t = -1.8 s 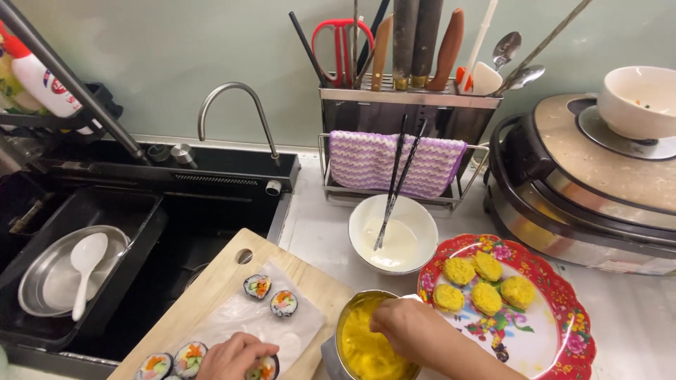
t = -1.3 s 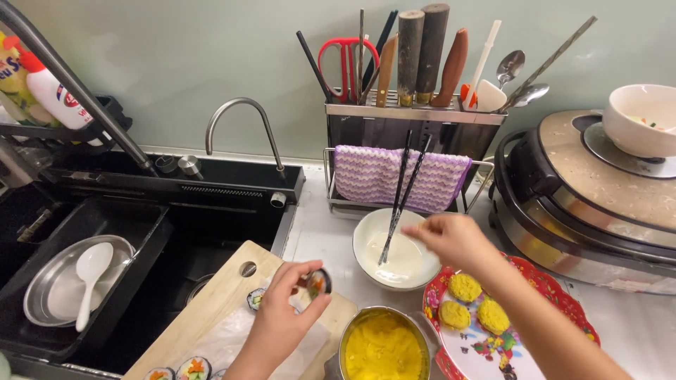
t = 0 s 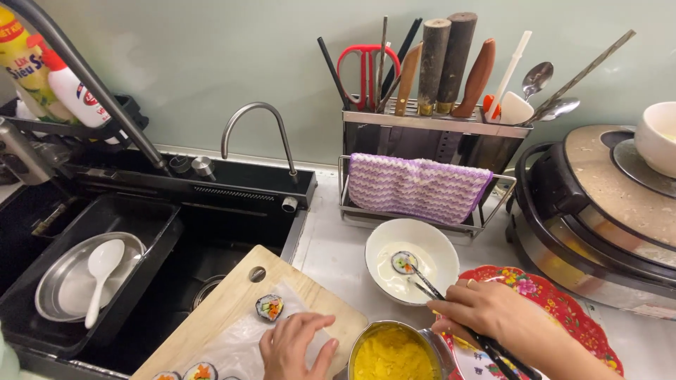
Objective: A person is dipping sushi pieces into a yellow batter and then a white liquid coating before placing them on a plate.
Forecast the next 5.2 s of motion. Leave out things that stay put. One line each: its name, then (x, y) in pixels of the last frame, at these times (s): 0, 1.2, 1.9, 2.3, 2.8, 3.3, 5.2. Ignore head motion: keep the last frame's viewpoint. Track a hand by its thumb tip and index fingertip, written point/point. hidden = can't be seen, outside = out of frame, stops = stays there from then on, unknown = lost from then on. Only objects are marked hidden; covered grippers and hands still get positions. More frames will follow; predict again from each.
pair of black chopsticks: (475, 336) (480, 317) (459, 273) (511, 258) (509, 289) (478, 322) (522, 286)
round sushi slice: (404, 263) (398, 266) (401, 258) (407, 270) (405, 276) (401, 268) (415, 244)
left hand: (336, 341)/(334, 321) (346, 375)/(347, 350) (349, 375)/(351, 351) (348, 377)/(350, 355) (350, 377)/(351, 358) (353, 376)/(353, 358) (353, 377)/outside
right hand: (434, 326)/(431, 308) (442, 313)/(432, 302) (435, 271)/(431, 269) (489, 241)/(477, 250) (468, 287)/(460, 282) (447, 329)/(436, 304) (531, 263)/(504, 272)

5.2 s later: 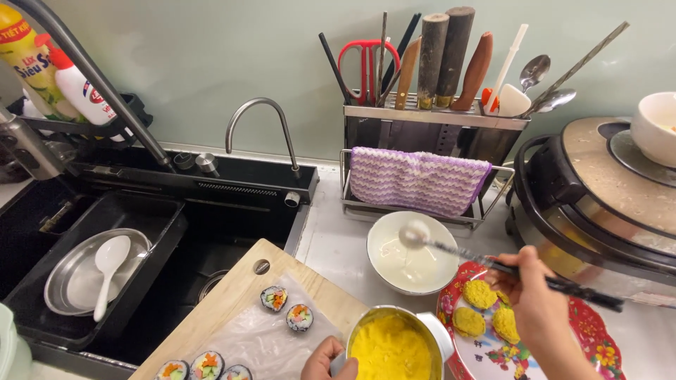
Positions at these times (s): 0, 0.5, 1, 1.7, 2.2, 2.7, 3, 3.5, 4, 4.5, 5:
pair of black chopsticks: (518, 272) (482, 288) (482, 281) (511, 278) (537, 287) (476, 372) (537, 231) (421, 211) (416, 208) stops
small metal pot of yellow coating: (394, 347) (378, 342) (375, 340) (380, 336) (383, 341) (383, 328) (385, 334) (399, 342) (420, 348) (404, 338) (405, 349)
round sushi slice: (414, 234) (389, 259) (395, 246) (415, 247) (416, 249) (379, 320) (392, 345) (394, 329) (425, 351) (415, 347) (407, 345)
left hand: (355, 363)/(341, 368) (340, 353)/(325, 360) (338, 350)/(322, 356) (343, 342)/(329, 347) (346, 340)/(334, 344) (342, 331)/(330, 331) (347, 338)/(333, 338) (357, 339)/(339, 337) (369, 335)/(359, 330) (372, 335)/(361, 330) (369, 335)/(354, 334)
right hand: (526, 250)/(501, 260) (490, 265)/(466, 278) (503, 263)/(482, 278) (523, 254)/(499, 266) (539, 265)/(518, 280) outside/(484, 370) (530, 199)/(499, 228) (406, 202)/(427, 221) (443, 227)/(445, 240) (424, 268)/(426, 279) (418, 328)/(400, 327)

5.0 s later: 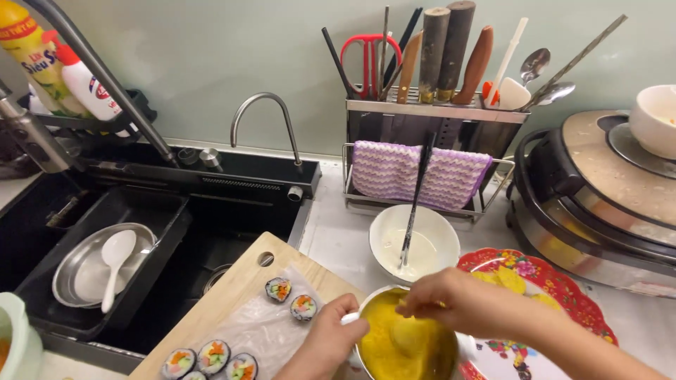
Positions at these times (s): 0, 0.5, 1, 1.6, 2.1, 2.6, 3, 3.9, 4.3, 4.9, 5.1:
small metal pot of yellow coating: (406, 337) (410, 335) (414, 338) (413, 340) (413, 343) (412, 341) (409, 346) (409, 352) stops
round sushi slice: (408, 334) (416, 341) (417, 349) (401, 340) (403, 331) hidden hidden (395, 355) (396, 346) (395, 358) (390, 343)
left hand: (370, 324)/(356, 322) (373, 324)/(358, 324) (377, 326)/(362, 327) (375, 331)/(359, 333) (375, 334)/(360, 335) (372, 331)/(355, 335) (370, 338)/(354, 339) (369, 349)/(356, 349) stops
right hand: (418, 316)/(401, 314) (417, 364)/(391, 312) (419, 367)/(403, 342) (402, 373)/(393, 309) (394, 355)/(384, 314) (395, 379)/(376, 329) outside/(377, 332) outside/(388, 334) (399, 363)/(386, 335) (398, 375)/(379, 335) (394, 362)/(386, 327)

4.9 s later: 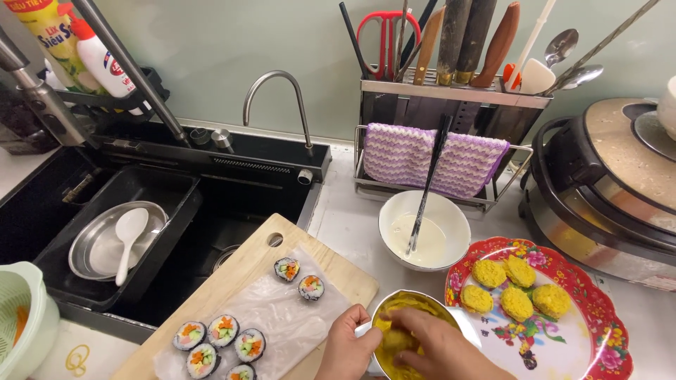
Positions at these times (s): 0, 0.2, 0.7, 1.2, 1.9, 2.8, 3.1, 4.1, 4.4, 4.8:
round sushi slice: (399, 340) (395, 325) (393, 333) (415, 327) (413, 325) (407, 327) (410, 329) (423, 347) (466, 340) (506, 330)
left hand: (375, 332)/(361, 333) (372, 330)/(358, 331) (372, 335)/(358, 335) (381, 336)/(359, 326) (431, 349)/(409, 296) (405, 311)/(416, 299) (413, 312)/(424, 300) (395, 291)/(445, 309) (401, 292)/(428, 313) (377, 286)/(405, 296)
right hand: (402, 356)/(384, 317) (399, 344)/(391, 309) (387, 354)/(386, 311) (427, 299)/(392, 303) (418, 306)/(396, 305) (415, 355)/(419, 298) (416, 352)/(421, 293) (427, 354)/(415, 305) (461, 357)/(467, 309) (488, 344)/(511, 313)

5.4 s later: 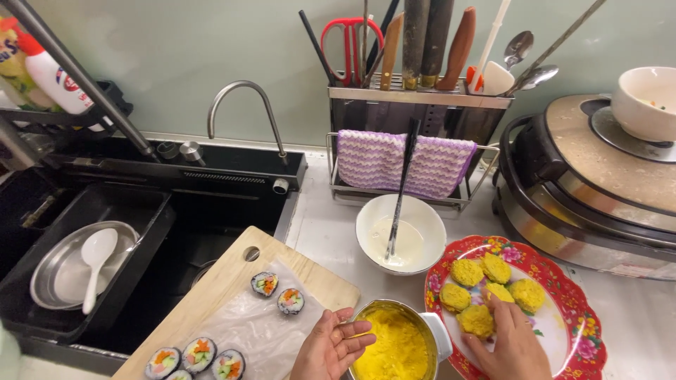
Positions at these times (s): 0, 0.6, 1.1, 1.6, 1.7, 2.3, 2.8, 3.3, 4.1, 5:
pair of black chopsticks: (401, 191) (401, 191) (401, 191) (405, 184) (419, 175) (456, 233) (488, 252) (467, 289) (482, 223) (458, 272)
round sushi slice: (477, 320) (454, 295) (475, 321) stops
round sushi slice: (229, 366) (229, 366) (231, 365) (247, 344) (264, 323) (375, 227) (399, 239) (392, 230) (389, 243) (385, 239)
left hand: (325, 309)/(352, 314) (362, 342)/(368, 315) (245, 377)/(233, 343) (268, 356)/(259, 318) (284, 338)/(273, 297) (381, 241)/(377, 205) (389, 240)/(385, 208) (331, 306)/(326, 280) (338, 326)/(331, 303) (345, 335)/(338, 308)
right hand: (463, 338)/(488, 294) (431, 303)/(440, 278) (397, 277)/(398, 275) (393, 182)/(404, 193) (403, 184)/(409, 190) (422, 227)/(421, 232) (448, 251)/(448, 254) (430, 286)/(424, 265) (459, 210)/(451, 220) (429, 277)/(420, 265)

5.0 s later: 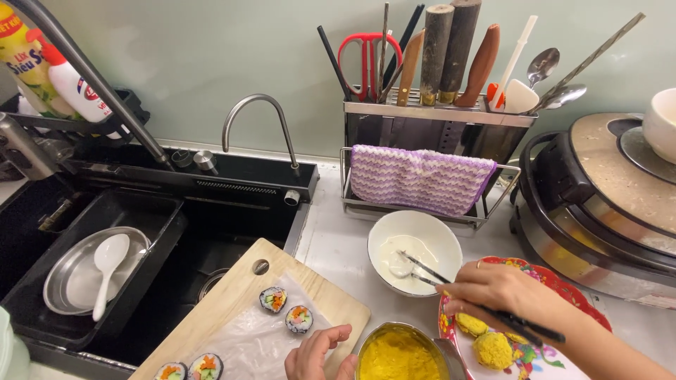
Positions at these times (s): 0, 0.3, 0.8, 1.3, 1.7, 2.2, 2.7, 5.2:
pair of black chopsticks: (478, 302) (496, 287) (494, 254) (490, 255) (477, 295) (478, 316) (464, 306) (515, 282)
left hand: (357, 362)/(350, 332) (356, 361)/(349, 333) (357, 363)/(352, 335) (358, 370)/(355, 339) (358, 371)/(356, 341) (359, 370)/(357, 344) (360, 368)/(357, 348) unknown
right hand: (449, 309)/(438, 294) (463, 290)/(454, 282) (462, 248)/(458, 258) (454, 251)/(455, 256) (444, 298)/(438, 289) (451, 323)/(440, 296) (435, 317)/(430, 290) (510, 255)/(483, 265)

